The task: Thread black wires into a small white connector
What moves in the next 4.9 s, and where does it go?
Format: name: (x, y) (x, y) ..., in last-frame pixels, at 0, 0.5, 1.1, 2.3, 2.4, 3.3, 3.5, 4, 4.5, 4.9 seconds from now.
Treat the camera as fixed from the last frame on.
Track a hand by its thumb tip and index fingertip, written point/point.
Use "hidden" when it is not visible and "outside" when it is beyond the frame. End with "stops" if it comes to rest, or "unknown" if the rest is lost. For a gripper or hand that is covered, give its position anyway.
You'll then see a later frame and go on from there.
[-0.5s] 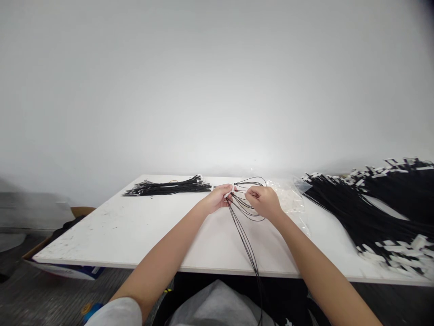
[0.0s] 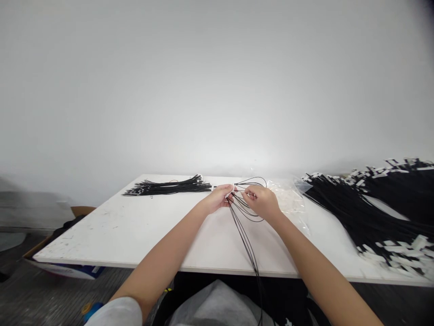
left hand: (235, 186)/(237, 191) (239, 190)/(235, 195) (240, 190)/(235, 196) (241, 192)/(237, 197) (241, 191)/(237, 196) (241, 192)/(237, 197) (240, 192)/(238, 197) (238, 187)/(238, 194) stops
right hand: (246, 193)/(250, 199) (244, 193)/(247, 199) (243, 193)/(245, 199) (243, 192)/(242, 197) (243, 192)/(243, 196) (242, 192)/(240, 194) (242, 193)/(239, 194) (244, 192)/(242, 194) (242, 193)/(239, 194) (243, 192)/(239, 190)

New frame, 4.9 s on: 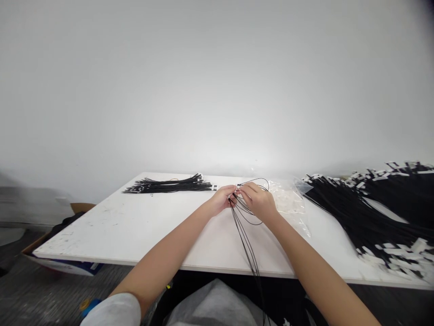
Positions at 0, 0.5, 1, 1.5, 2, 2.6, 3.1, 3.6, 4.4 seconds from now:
bunch of thin black wires: (240, 206) (234, 196) (234, 195) (234, 194) (235, 193) (234, 194) (237, 194) (239, 197) (239, 199)
small white connector: (237, 187) (229, 181) stops
left hand: (239, 186)/(238, 193) (231, 181)/(232, 186) (230, 181)/(231, 185) (230, 181)/(231, 185) (229, 180)/(231, 185) (228, 179)/(230, 184) (229, 180)/(231, 185) stops
right hand: (244, 191)/(241, 190) (239, 203)/(237, 204) (240, 201)/(233, 205) (235, 203)/(231, 205) (232, 213)/(223, 214) (239, 201)/(236, 206) (248, 188)/(245, 187) (281, 171)/(279, 165) (253, 189)/(252, 192)

